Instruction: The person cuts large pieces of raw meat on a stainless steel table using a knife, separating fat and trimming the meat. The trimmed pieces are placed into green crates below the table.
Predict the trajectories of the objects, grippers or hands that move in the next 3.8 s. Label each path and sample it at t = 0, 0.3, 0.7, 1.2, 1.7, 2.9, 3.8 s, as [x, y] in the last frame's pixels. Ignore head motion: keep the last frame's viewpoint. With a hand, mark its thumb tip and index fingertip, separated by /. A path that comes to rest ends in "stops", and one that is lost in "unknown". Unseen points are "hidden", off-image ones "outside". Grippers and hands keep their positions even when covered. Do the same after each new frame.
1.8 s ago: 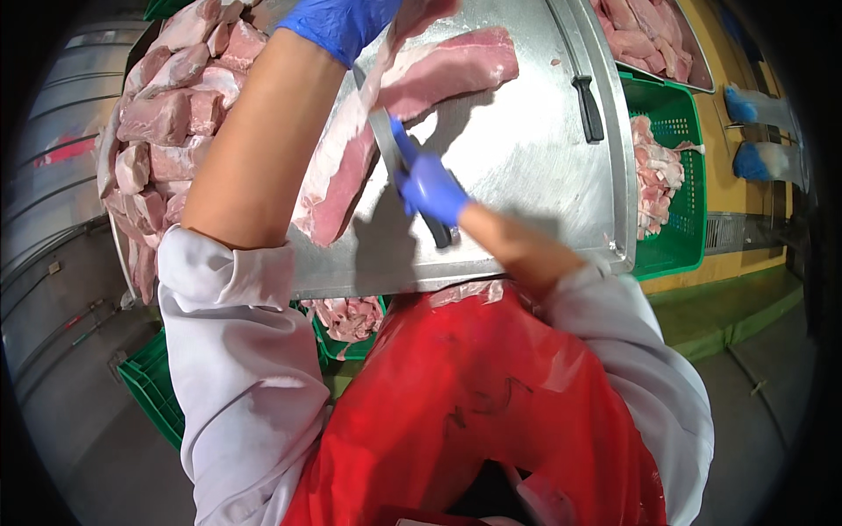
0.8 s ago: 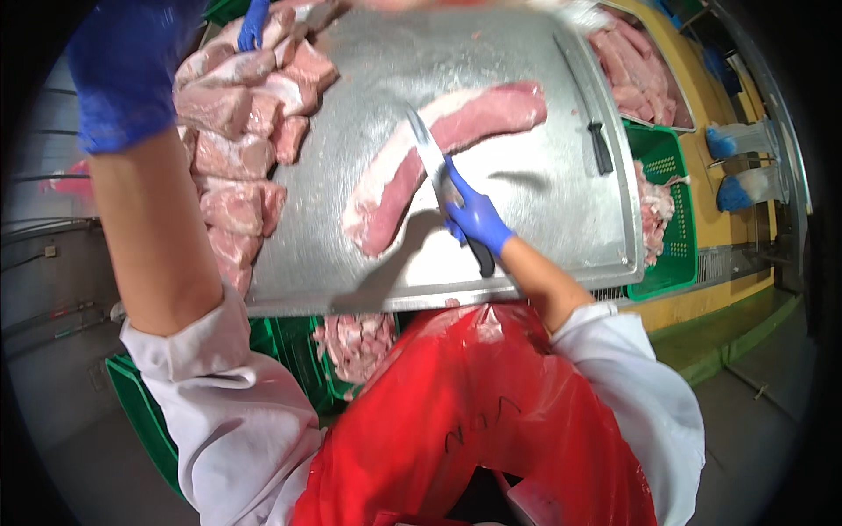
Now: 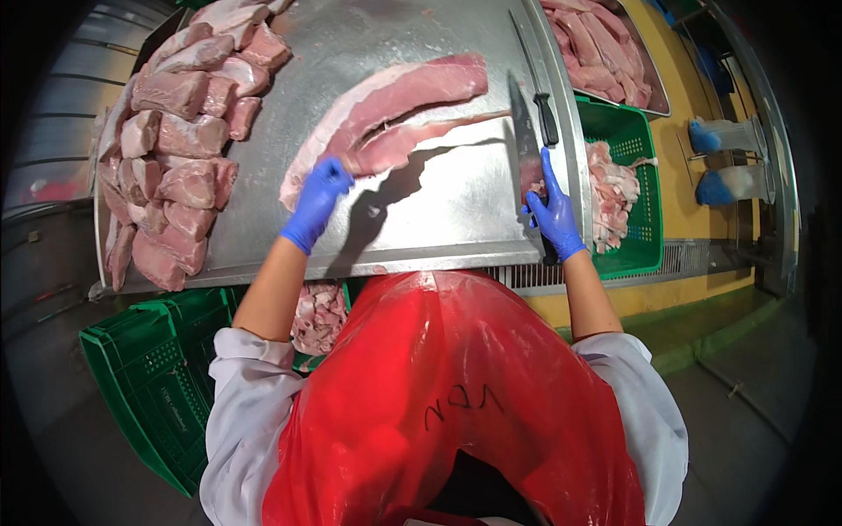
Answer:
large black-handled knife: [529, 164] [476, 190] [439, 170] [449, 94] [597, 152] [482, 119] [437, 272]
long pink pork loin: [368, 105] [368, 105] [368, 105] [368, 105] [368, 105] [405, 149] [385, 133]
thin strip of meat trimming: [401, 141] [430, 152] [421, 150] [268, 314] hidden hidden hidden
left hand: [354, 162]/[351, 154] [410, 194]/[401, 176] [410, 180]/[402, 163] [261, 309]/[240, 301] [455, 133]/[452, 127] [419, 152]/[402, 127] [393, 112]/[379, 100]
right hand: [527, 196]/[543, 153] [501, 216]/[488, 179] [469, 193]/[450, 165] [442, 99]/[471, 76] [582, 163]/[614, 146] [473, 129]/[488, 108] [438, 299]/[453, 252]

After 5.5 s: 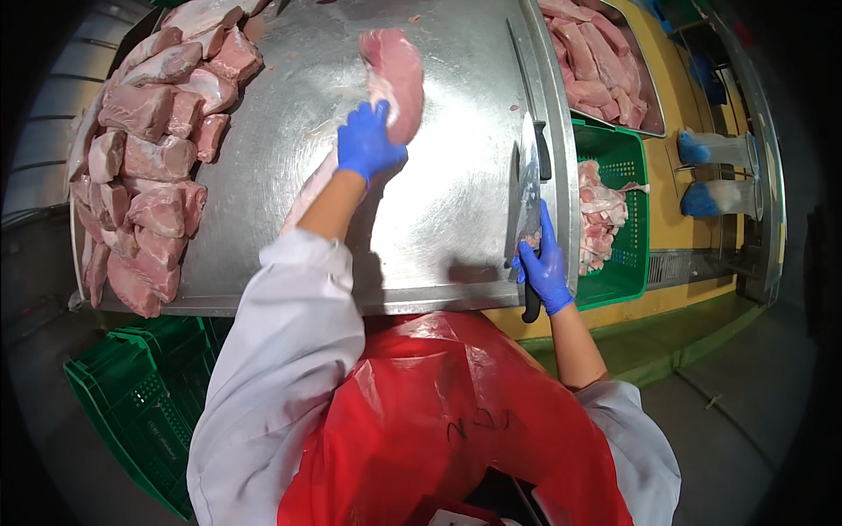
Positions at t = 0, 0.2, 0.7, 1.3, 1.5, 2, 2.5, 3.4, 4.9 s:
large black-handled knife: [530, 210] [528, 173] [539, 199] [477, 138] [486, 179] [466, 154] [442, 189] [400, 180] [320, 269]
long pink pork loin: [368, 138] [395, 184] [418, 186] [396, 199] [405, 197] [393, 189] [388, 191] [368, 188] [342, 196]
long strip of fat and meat: hidden hidden hidden [431, 136] [437, 132] [448, 115] [424, 109] [441, 87] [322, 130]
left hand: [398, 145]/[379, 107] [412, 202]/[405, 167] [469, 125]/[460, 121] [448, 136]/[444, 132] [456, 133]/[451, 131] [469, 105]/[464, 104] [468, 80]/[464, 84] [486, 68]/[493, 76] [197, 31]/[220, 25]
right hand: [522, 243]/[545, 201] [523, 208]/[546, 169] [531, 223]/[557, 189] [489, 183]/[496, 143] [496, 205]/[499, 166] [468, 165]/[467, 130] [443, 192]/[442, 150] [400, 204]/[406, 157] [320, 268]/[318, 230]

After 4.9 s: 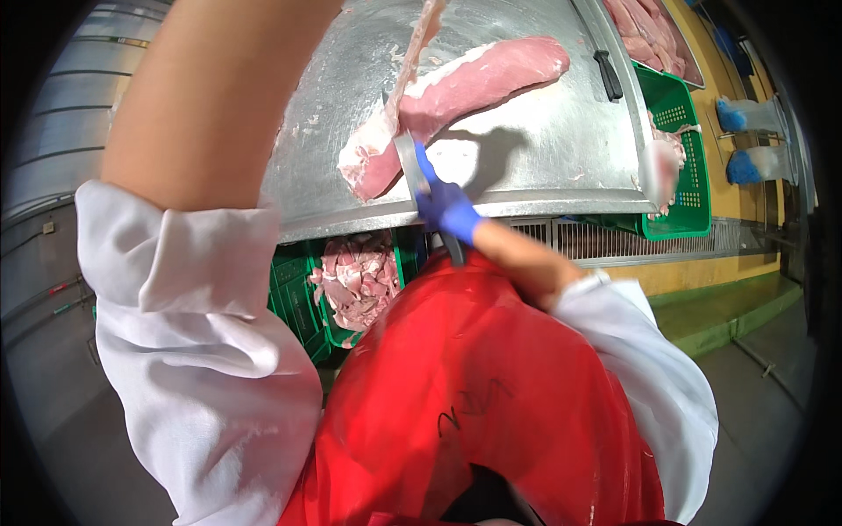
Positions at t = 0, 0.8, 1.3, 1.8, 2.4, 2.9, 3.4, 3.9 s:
large black-handled knife: [416, 178] [354, 176] [365, 199] [686, 209] [585, 133] [526, 145] [496, 130] [589, 132]
long pink pork loin: [441, 103] [435, 104] [458, 93] [412, 87] stops
long strip of fat and meat: [417, 46] [299, 78] [337, 33] [495, 119] [494, 133] [455, 154] [469, 181] [456, 147]
small lean meat slice: hidden hidden hidden [552, 113] [552, 113] [552, 113] [513, 98] [533, 95]
right hand: [415, 176]/[414, 138] [352, 191]/[352, 155] [383, 214]/[364, 187] [675, 233]/[685, 210] [592, 155]/[588, 137] [561, 162]/[546, 142] [528, 153]/[516, 125] [609, 157]/[599, 130]

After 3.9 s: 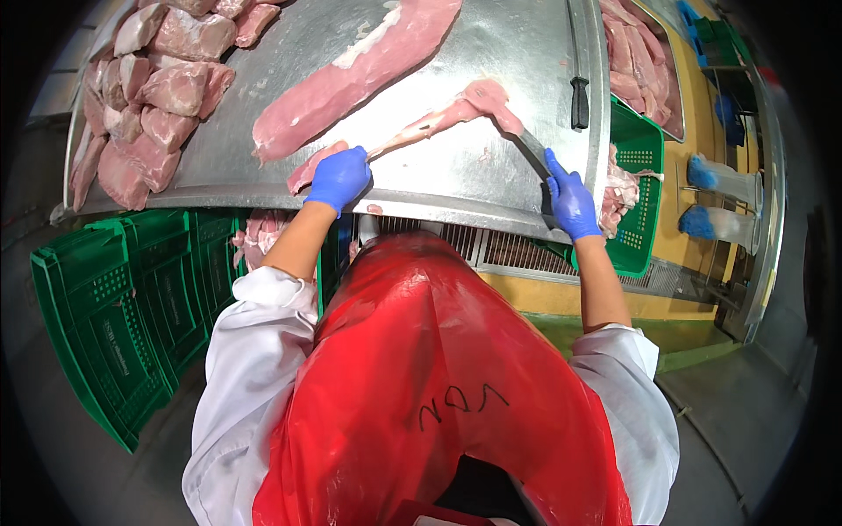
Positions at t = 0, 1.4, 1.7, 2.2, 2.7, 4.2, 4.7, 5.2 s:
large black-handled knife: [537, 153] [540, 134] [568, 179] [589, 184] [479, 167] [526, 136] [442, 3] [464, 38]
long pink pork loin: [362, 72] [362, 72] [362, 72] [362, 72] [362, 72] [362, 72] [375, 87] [405, 88]
long strip of fat and meat: [395, 138] [355, 172] [469, 36] [385, 52] [391, 162] hidden hidden hidden
small lean meat slice: [491, 103] [508, 77] [520, 87] [520, 87] [520, 87] [316, 161] hidden hidden
left hand: [364, 164]/[360, 163] [426, 161]/[415, 167] [463, 40]/[472, 54] outside [420, 158]/[413, 147] [313, 184]/[310, 174] [265, 154]/[257, 142] [424, 40]/[411, 39]
right hand: [551, 181]/[548, 153] [551, 151]/[553, 128] [585, 199]/[577, 195] [587, 207]/[587, 189] [496, 189]/[490, 154] [524, 160]/[544, 126] [435, 3]/outside [455, 44]/[483, 26]

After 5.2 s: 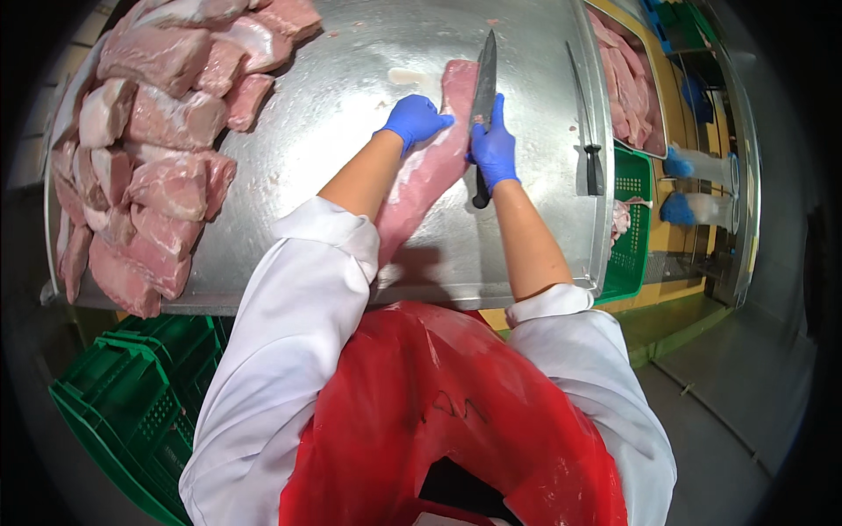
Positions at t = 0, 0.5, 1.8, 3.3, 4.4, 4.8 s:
large black-handled knife: [483, 112] [457, 97] [455, 188] [394, 140] [573, 275] [558, 243]
long pink pork loin: [428, 171] [432, 168] [409, 193] [380, 187] [430, 119] [658, 100]
left hand: [446, 119]/[427, 114] [440, 115]/[432, 117] [428, 71]/[416, 74] [354, 263]/[325, 220] [434, 147]/[406, 108] [648, 69]/[628, 47]
right hand: [476, 121]/[500, 97] [468, 116]/[467, 82] [466, 202]/[452, 160] [411, 164]/[401, 126] [571, 300]/[584, 274] [563, 279]/[576, 244]

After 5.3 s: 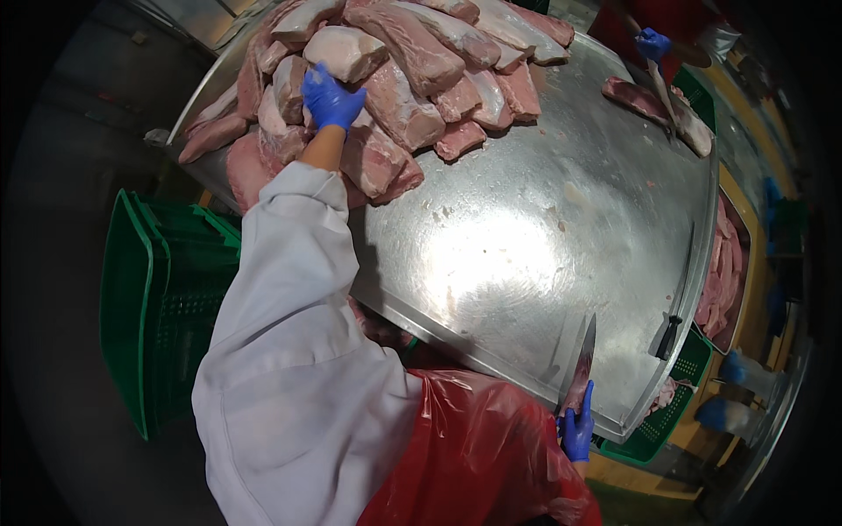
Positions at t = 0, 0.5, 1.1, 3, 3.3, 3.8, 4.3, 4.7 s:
large black-handled knife: [579, 381] [567, 395] [570, 377] [624, 386] [628, 363] [620, 241] [615, 222] [602, 251]
fat-covered pork loin: [345, 53] [333, 34] [329, 59] [526, 299] [541, 288] [555, 279] stops
left hand: [363, 88]/[326, 63] [325, 38]/[316, 21] [277, 74]/[267, 78] [528, 280]/[484, 234] [597, 217]/[575, 176] [587, 216]/[600, 192] [590, 214]/[600, 190] [592, 207]/[599, 183]
right hand: [570, 407]/[592, 384] [554, 418]/[578, 399] [564, 403]/[583, 383] [613, 410]/[635, 389] [617, 386]/[634, 368] [617, 246]/[633, 232] [612, 231]/[623, 213] [602, 251]/[613, 226]

